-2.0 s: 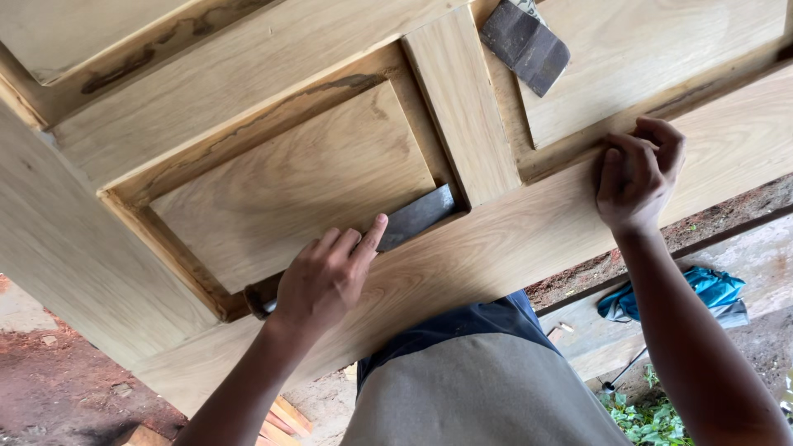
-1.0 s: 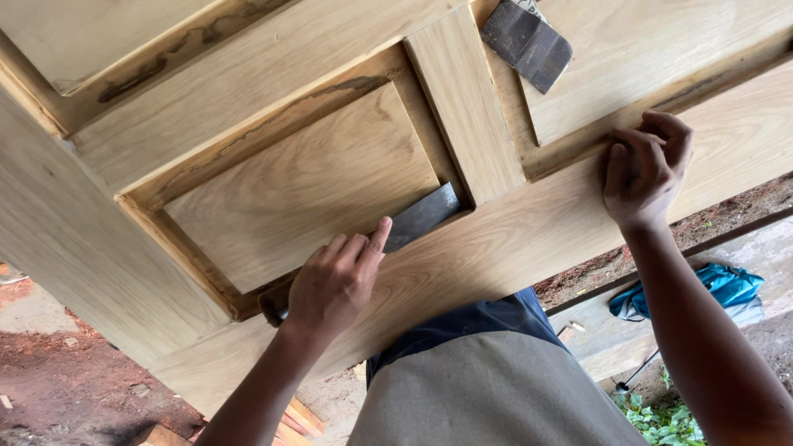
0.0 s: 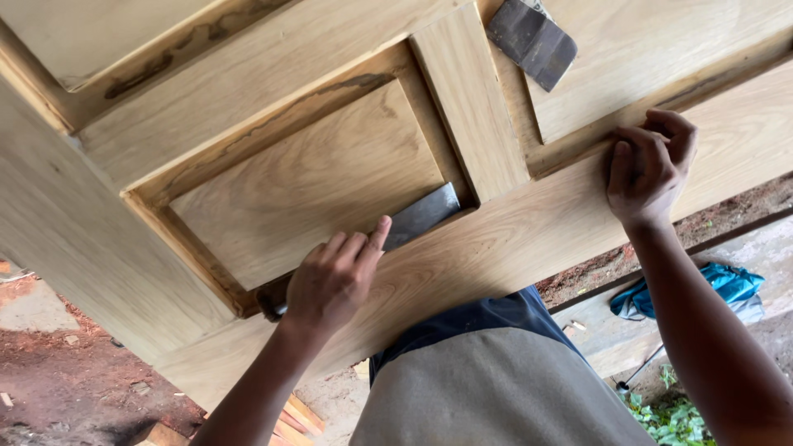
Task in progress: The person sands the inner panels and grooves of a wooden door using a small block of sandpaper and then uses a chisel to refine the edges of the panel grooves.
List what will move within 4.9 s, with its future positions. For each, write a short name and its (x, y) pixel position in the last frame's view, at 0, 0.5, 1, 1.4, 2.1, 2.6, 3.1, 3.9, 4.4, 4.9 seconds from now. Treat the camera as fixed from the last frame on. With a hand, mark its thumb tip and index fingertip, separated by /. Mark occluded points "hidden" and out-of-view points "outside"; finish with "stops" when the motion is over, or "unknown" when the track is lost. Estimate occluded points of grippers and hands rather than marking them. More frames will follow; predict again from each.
wide chisel with wooden handle: (377, 242) (415, 268) (578, 202) (636, 155) stops
dark folded sandpaper piece: (533, 43) (533, 43) (533, 43) (538, 39) (440, 174) (439, 193) (437, 209) (408, 142) (465, 167) (432, 128)
left hand: (372, 249)/(386, 219) (399, 277)/(422, 247) (572, 236)/(592, 182) (654, 171)/(645, 159) (374, 260)/(359, 253) (343, 269)/(344, 264) (343, 276)/(343, 270) (341, 275)/(346, 267) (343, 273)/(349, 266) (350, 270)/(356, 267)
right hand: (629, 142)/(620, 131) (630, 140)/(621, 129) outside (556, 61)/(585, 26) (454, 137)/(424, 191) (456, 196)/(459, 204) (455, 208)/(464, 211) (436, 166)/(435, 176) (484, 188)/(474, 211) (451, 144)/(436, 160)

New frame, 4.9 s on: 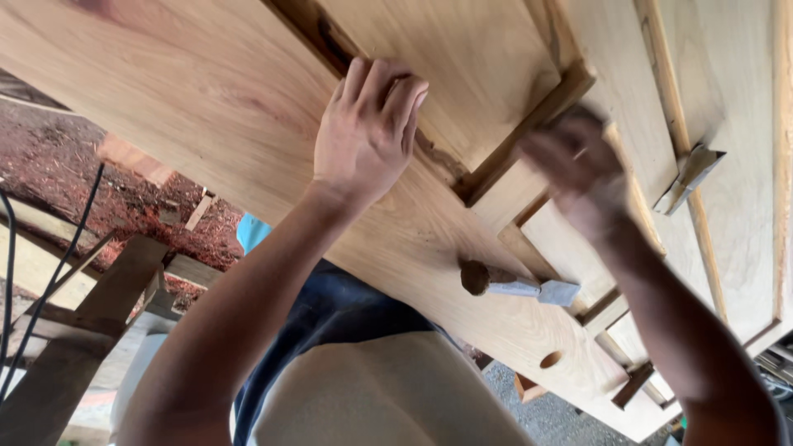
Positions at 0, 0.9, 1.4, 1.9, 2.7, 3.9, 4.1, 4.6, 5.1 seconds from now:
dark folded sandpaper piece: (576, 123) (620, 126) (492, 202) (495, 206) (539, 159) (501, 198) (558, 157) (518, 179) (622, 108)
left hand: (416, 89)/(415, 96) (422, 90)/(421, 93) (448, 99)/(442, 105) (440, 107)/(437, 111) (445, 117)/(448, 115) (450, 124)/(453, 120) (452, 127)/(455, 124) (453, 129)/(454, 125) (454, 131)/(463, 117)
right hand: (534, 148)/(526, 140) (608, 107)/(570, 114) (472, 196)/(494, 203) (469, 200)/(493, 206) (525, 129)/(555, 150) (476, 178)/(502, 185) (557, 143)/(573, 146) (510, 150)/(529, 169) (629, 69)/(669, 76)

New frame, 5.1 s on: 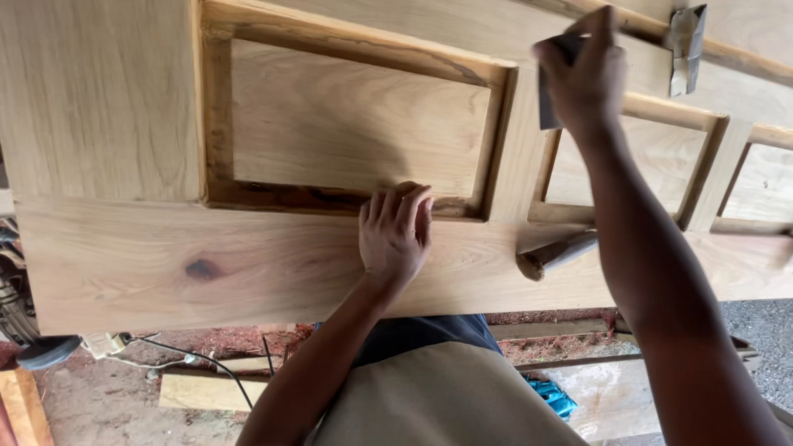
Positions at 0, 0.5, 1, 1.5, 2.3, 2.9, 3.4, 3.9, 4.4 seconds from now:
dark folded sandpaper piece: (556, 77) (526, 150) (528, 109) (536, 81) (522, 110) (531, 94) (522, 147) (529, 109) (519, 109)
left hand: (433, 200)/(432, 188) (529, 155)/(512, 124) (520, 121)/(523, 98) (524, 87)/(525, 70) (506, 126)/(521, 96) (517, 103)/(526, 76) (501, 160)/(518, 129) (514, 126)/(526, 93) (506, 122)/(518, 87)
right hand: (542, 45)/(576, 31) (593, 123)/(597, 97) (606, 95)/(613, 78) (608, 94)/(614, 80) (621, 94)/(623, 78) (621, 96)/(624, 84) (622, 92)/(625, 75) (626, 92)/(627, 77) (621, 97)/(623, 82)

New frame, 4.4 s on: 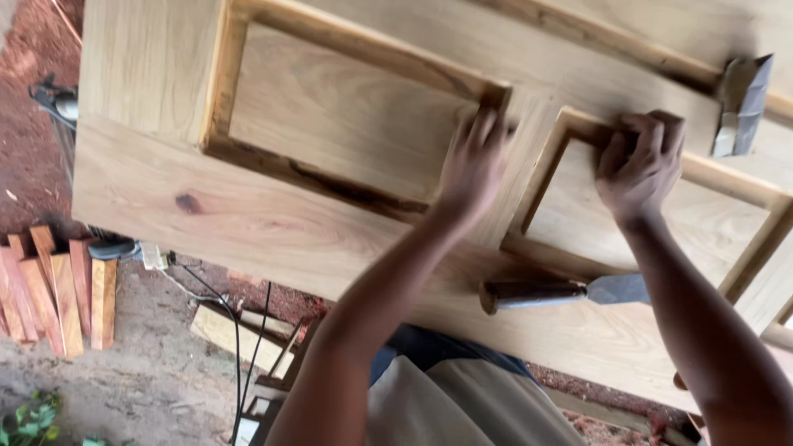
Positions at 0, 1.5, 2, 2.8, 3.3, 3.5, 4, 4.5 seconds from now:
dark folded sandpaper piece: (507, 130) (373, 273) (451, 180) (458, 162) (479, 123) (492, 109) (459, 160) (479, 111)
left hand: (496, 142)/(505, 106) (358, 269)/(364, 264) (339, 119)/(337, 112) (347, 65)/(338, 69) stops
right hand: (624, 139)/(628, 122) (380, 285)/(369, 274) (421, 202)/(455, 179) (446, 195)/(458, 163) (466, 164)/(476, 144) (480, 129)/(492, 112) (451, 188)/(467, 167) (471, 147)/(486, 122)

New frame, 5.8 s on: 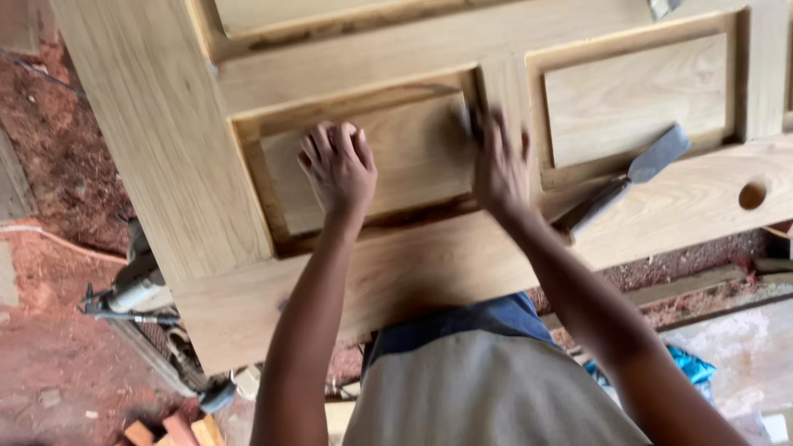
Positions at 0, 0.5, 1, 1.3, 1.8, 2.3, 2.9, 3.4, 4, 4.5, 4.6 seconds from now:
dark folded sandpaper piece: (473, 123) (466, 91) (474, 155) (475, 154) (466, 98) (467, 94) (467, 104) (528, 68) (494, 158) (502, 167) (496, 157)
left hand: (360, 133)/(352, 139) (359, 133)/(348, 140) (359, 132)/(351, 143) (360, 132)/(351, 142) (360, 133)/(351, 142) (361, 133)/(353, 143) (361, 133)/(353, 143) (389, 154)/(379, 153) (498, 192)/(498, 159) (496, 191)/(498, 164) (493, 181)/(495, 153)
right hand: (485, 155)/(486, 120) (477, 117)/(484, 83) (481, 178)/(483, 152) (481, 180)/(483, 151) (474, 125)/(484, 95) (467, 131)/(484, 95) (474, 133)/(487, 104) (534, 85)/(539, 85) (570, 51)/(572, 27) (565, 41)/(571, 14) (561, 42)/(570, 15)

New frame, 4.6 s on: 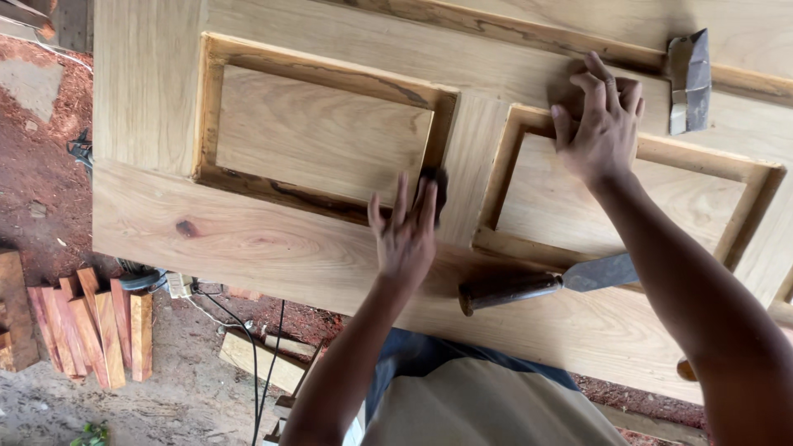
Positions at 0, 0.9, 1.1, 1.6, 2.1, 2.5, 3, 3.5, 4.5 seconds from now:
dark folded sandpaper piece: (435, 190) (436, 185) (445, 156) (457, 117) (449, 141) (435, 196) (455, 115) (429, 207) (430, 206)
left hand: (423, 212)/(434, 185) (427, 211)/(433, 181) (443, 181)/(440, 150) (459, 150)/(454, 106) (431, 171)/(441, 134) (421, 217)/(426, 183) (446, 146)/(443, 104) (411, 226)/(418, 200) (409, 224)/(423, 197)
right hand: (556, 107)/(576, 82) (553, 113)/(576, 90) (556, 103)/(579, 87) (554, 106)/(578, 94) (554, 104)/(579, 88) (554, 108)/(575, 93) (556, 110)/(576, 99) stops

